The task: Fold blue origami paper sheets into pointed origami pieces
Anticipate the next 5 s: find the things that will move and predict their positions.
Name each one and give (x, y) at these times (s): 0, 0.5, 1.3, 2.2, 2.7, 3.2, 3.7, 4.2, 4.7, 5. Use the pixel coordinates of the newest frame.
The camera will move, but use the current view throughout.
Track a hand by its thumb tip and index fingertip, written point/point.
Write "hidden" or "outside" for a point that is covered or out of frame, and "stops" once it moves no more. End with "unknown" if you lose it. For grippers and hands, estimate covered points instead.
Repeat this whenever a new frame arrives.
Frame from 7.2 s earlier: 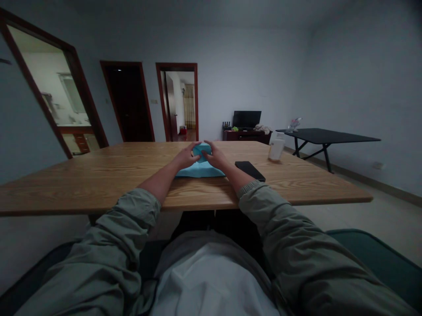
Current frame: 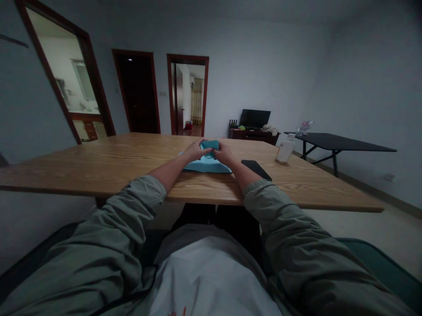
left hand: (211, 149)/(209, 143) (205, 145)/(201, 143) (199, 149)/(202, 141) (203, 144)/(211, 137) (199, 143)/(210, 136) (202, 144)/(203, 132) (205, 152)/(203, 150) (208, 150)/(207, 149) (208, 146)/(208, 141) (206, 145)/(207, 141)
right hand: (211, 149)/(209, 146) (209, 146)/(211, 148) (216, 148)/(214, 139) (214, 147)/(217, 132) (209, 148)/(216, 131) (208, 149)/(214, 145) (210, 148)/(214, 148) (208, 149)/(209, 148) (209, 147)/(209, 143) (214, 144)/(215, 143)

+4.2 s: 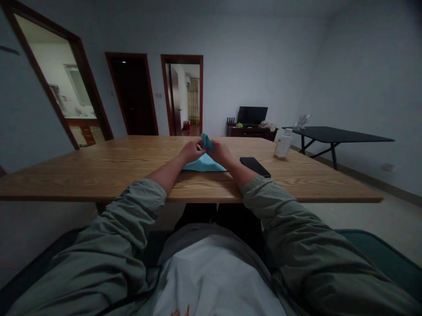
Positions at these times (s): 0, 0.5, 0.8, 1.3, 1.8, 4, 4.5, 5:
light blue origami paper sheet: (206, 142) (206, 140) (207, 139) (205, 140) (206, 141) (196, 140) (201, 140) (200, 144)
left hand: (206, 150)/(205, 148) (206, 146)/(205, 140) (204, 144)/(205, 140) (203, 139)/(202, 133) (206, 145)/(206, 140) (192, 134)/(193, 133) (195, 133)/(199, 133) (200, 139)/(199, 137)

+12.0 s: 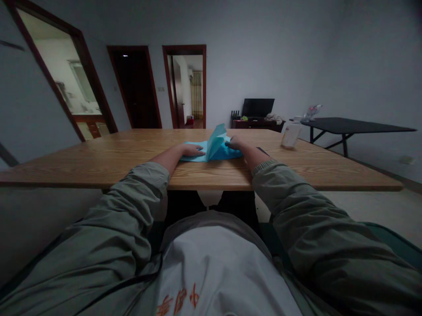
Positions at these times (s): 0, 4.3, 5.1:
light blue origami paper sheet: (215, 144) (209, 119) (210, 120)
left hand: (206, 154)/(203, 148) (186, 127)/(186, 127) (207, 120)/(209, 121)
right hand: (224, 145)/(230, 144) (234, 121)/(232, 120) (212, 123)/(221, 114)

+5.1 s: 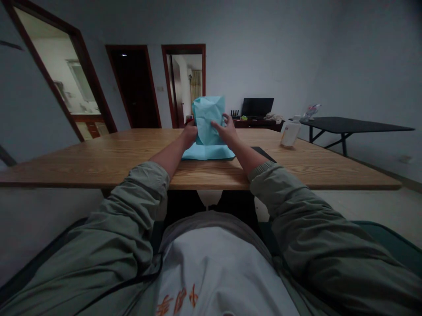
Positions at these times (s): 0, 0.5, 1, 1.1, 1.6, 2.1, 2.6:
light blue origami paper sheet: (209, 120) (207, 124) (207, 122) (208, 124) (208, 124) (209, 137) (205, 128)
left hand: (207, 120)/(208, 121) (199, 122)/(200, 124) (200, 126)/(200, 123) (200, 125)/(200, 124) (199, 125)/(199, 122) (194, 125)/(198, 128) (196, 127)/(195, 119)
right hand: (211, 123)/(220, 114) (218, 126)/(219, 123) (216, 125)/(215, 126) (217, 125)/(216, 126) (217, 127)/(216, 125) (219, 132)/(218, 131) (218, 123)/(216, 127)

